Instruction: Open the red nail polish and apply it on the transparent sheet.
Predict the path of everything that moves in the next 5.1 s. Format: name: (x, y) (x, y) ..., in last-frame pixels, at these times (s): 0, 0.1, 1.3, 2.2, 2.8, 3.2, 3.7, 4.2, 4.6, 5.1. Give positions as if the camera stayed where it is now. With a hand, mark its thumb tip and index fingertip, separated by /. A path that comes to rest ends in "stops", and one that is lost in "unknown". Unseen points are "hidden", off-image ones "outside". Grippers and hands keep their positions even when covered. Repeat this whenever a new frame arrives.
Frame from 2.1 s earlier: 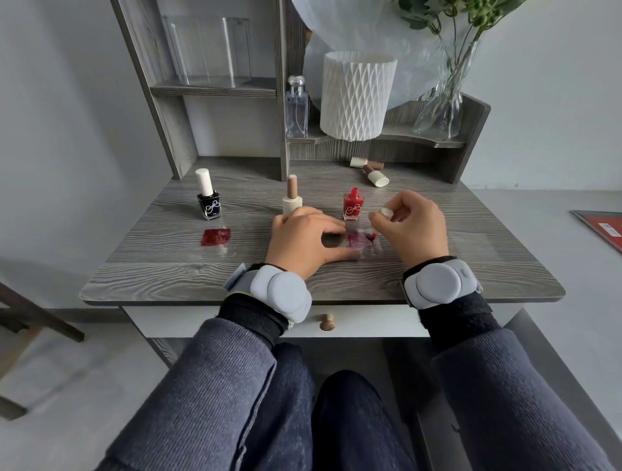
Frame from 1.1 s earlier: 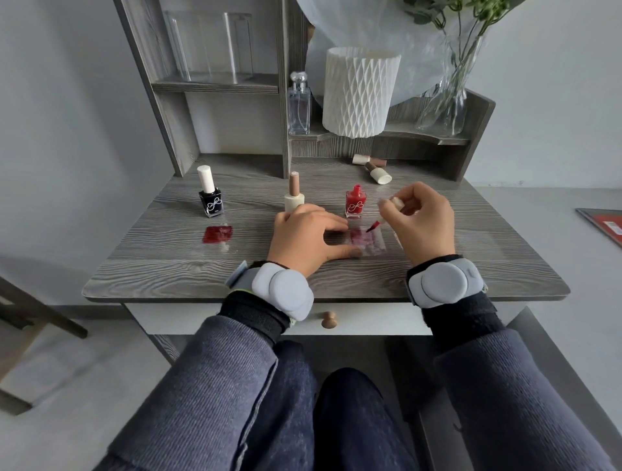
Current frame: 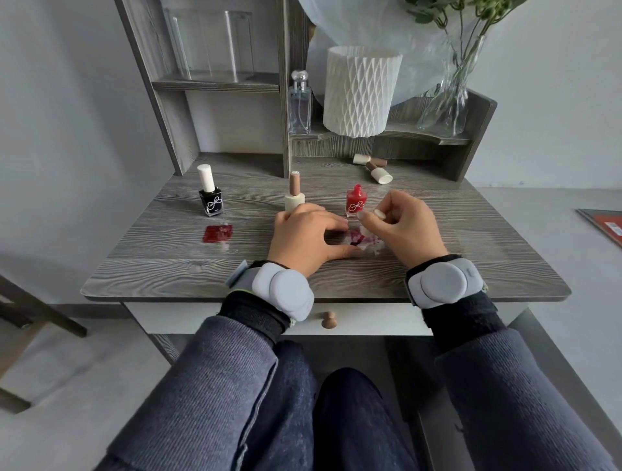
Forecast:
white brush cap of the red polish: (378, 215) (381, 215) (380, 215) (390, 208) (394, 207) (396, 211) (397, 212) (398, 213) (399, 209) (408, 204)
right hand: (358, 213)/(381, 220) (366, 217)/(384, 221) (360, 213)/(381, 219) (374, 204)/(393, 214) (377, 201)/(396, 213) (384, 210)/(395, 218) (384, 212)/(397, 220) (386, 215)/(400, 220) (384, 203)/(402, 213) (396, 197)/(406, 208)

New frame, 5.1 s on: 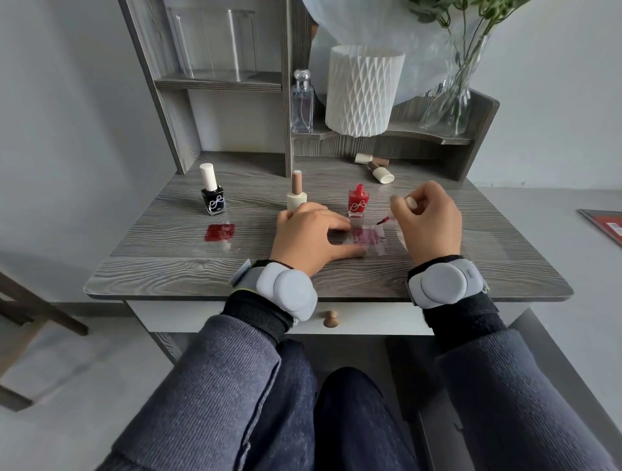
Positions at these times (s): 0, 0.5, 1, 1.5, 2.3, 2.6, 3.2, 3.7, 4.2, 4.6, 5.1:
white brush cap of the red polish: (410, 203) (408, 205) (386, 216) (385, 215) (382, 212) (384, 208) (385, 214) (387, 216) (387, 211) (403, 205) (419, 195)
right hand: (398, 196)/(408, 207) (397, 201)/(408, 211) (373, 214)/(385, 222) (370, 210)/(384, 220) (372, 220)/(368, 221) (377, 212)/(369, 212) (375, 217)/(373, 223) (373, 219)/(377, 225) (375, 214)/(375, 220) (391, 210)/(400, 218) (408, 192)/(406, 199)

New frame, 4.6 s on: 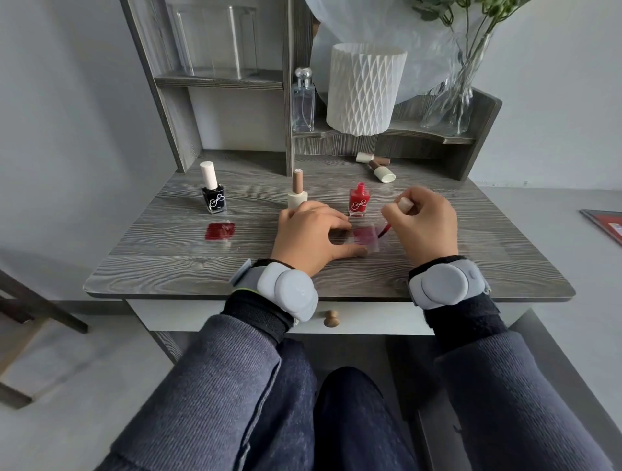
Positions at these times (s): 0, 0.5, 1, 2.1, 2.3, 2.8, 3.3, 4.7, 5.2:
white brush cap of the red polish: (404, 205) (420, 195) (415, 192) (402, 184) (402, 183) (396, 187) (385, 194) (384, 197) (378, 193)
left hand: (370, 246)/(354, 222) (370, 245)/(353, 220) (347, 208)/(343, 196) (362, 198)/(359, 186) (358, 196)/(357, 184) (358, 197)/(361, 181) (361, 199)/(366, 185) (360, 202)/(370, 186) (356, 203)/(362, 185)
right hand: (392, 209)/(402, 218) (410, 191)/(407, 199) (403, 187)/(401, 191) (398, 182)/(400, 177) (399, 181)/(400, 177) (394, 186)/(393, 180) (385, 199)/(382, 181) (381, 192)/(391, 200) (384, 195)/(385, 182)

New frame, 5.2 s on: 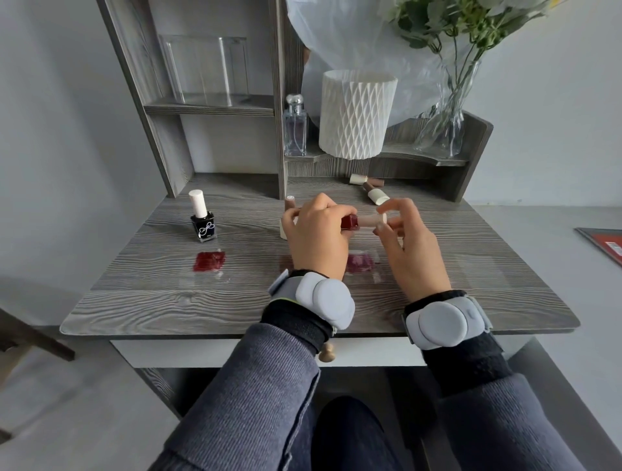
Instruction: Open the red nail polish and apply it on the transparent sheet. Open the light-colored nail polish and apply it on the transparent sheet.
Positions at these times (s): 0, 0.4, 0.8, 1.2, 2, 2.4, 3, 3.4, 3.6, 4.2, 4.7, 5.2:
white brush cap of the red polish: (372, 220) (375, 223) (373, 217) (372, 222) (373, 224) (371, 226) (385, 218) (358, 206) (357, 207) (355, 202) stops
left hand: (351, 230)/(355, 211) (356, 229)/(363, 213) (353, 228)/(358, 210) (353, 229)/(360, 212) (355, 229)/(362, 213) (350, 234)/(363, 214) (364, 228)/(369, 210) (353, 223)/(350, 208) (351, 224)/(352, 211) (351, 202)/(349, 192) (396, 195)/(382, 186) (389, 169)/(380, 188)
right hand: (379, 223)/(380, 209) (384, 215)/(390, 229) (376, 220)/(381, 207) (378, 218)/(385, 224) (376, 219)/(381, 225) (380, 215)/(382, 235) (375, 218)/(381, 211) (371, 237)/(359, 212) (366, 232)/(360, 215) (389, 208)/(381, 200) (404, 191)/(393, 188) (380, 196)/(375, 192)

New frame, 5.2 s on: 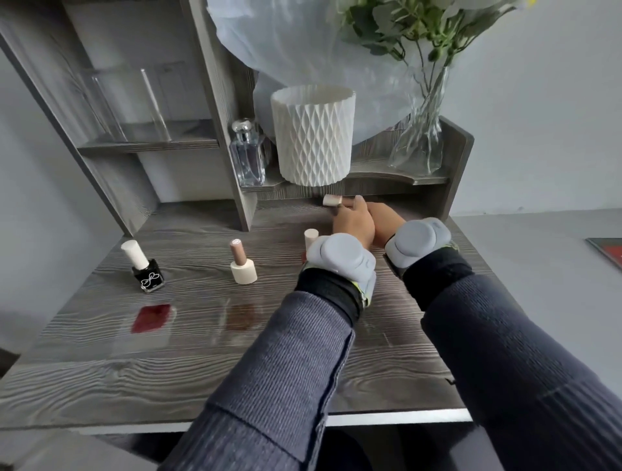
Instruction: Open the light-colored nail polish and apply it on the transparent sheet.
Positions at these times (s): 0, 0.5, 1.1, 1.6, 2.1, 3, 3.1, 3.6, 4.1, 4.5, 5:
cream nail polish bottle: hidden hidden (394, 254) (386, 261) (371, 275) (383, 271) (384, 272) (377, 273) stops
tan brush cap of the cream polish: hidden hidden (388, 231) (386, 236) (385, 265) (403, 270) (405, 267) (399, 262) (399, 264) (393, 260) (403, 263)
left hand: (357, 195)/(352, 212) (367, 198)/(375, 223) (381, 261)/(378, 238) (391, 260)/(378, 244) (381, 268)/(370, 263) (395, 272)/(391, 261) (398, 273)/(390, 263) (392, 269)/(383, 264) (388, 270)/(382, 264) (382, 268)/(375, 258) (385, 270)/(375, 269)
right hand: (352, 222)/(349, 216) (369, 231)/(374, 227) (385, 264)/(399, 237) (384, 272)/(392, 249) (390, 248)/(407, 258) (401, 246)/(421, 266) (410, 245)/(422, 262) (411, 246)/(408, 237) (404, 247)/(411, 264) (400, 258)/(393, 238) (391, 253)/(411, 264)

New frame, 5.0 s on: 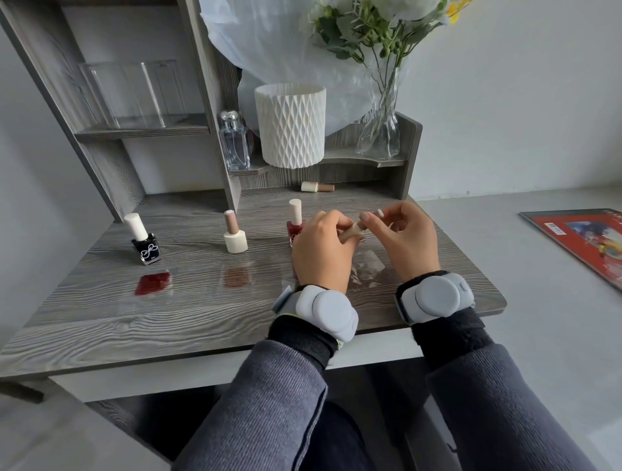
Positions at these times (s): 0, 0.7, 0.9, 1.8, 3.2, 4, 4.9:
tan brush cap of the cream polish: (371, 218) (372, 222) (369, 217) (385, 210) (380, 240) (386, 243) (379, 235)
left hand: (358, 229)/(349, 228) (356, 229)/(349, 230) (354, 229)/(349, 228) (347, 229)/(335, 219) (375, 277)/(354, 258) (370, 274)/(351, 253) (370, 275)/(350, 257)
right hand: (362, 212)/(377, 220) (358, 216)/(380, 224) (360, 218)/(368, 215) (377, 204)/(391, 208) (371, 240)/(372, 246) (377, 240)/(372, 239) (375, 232)/(371, 237)

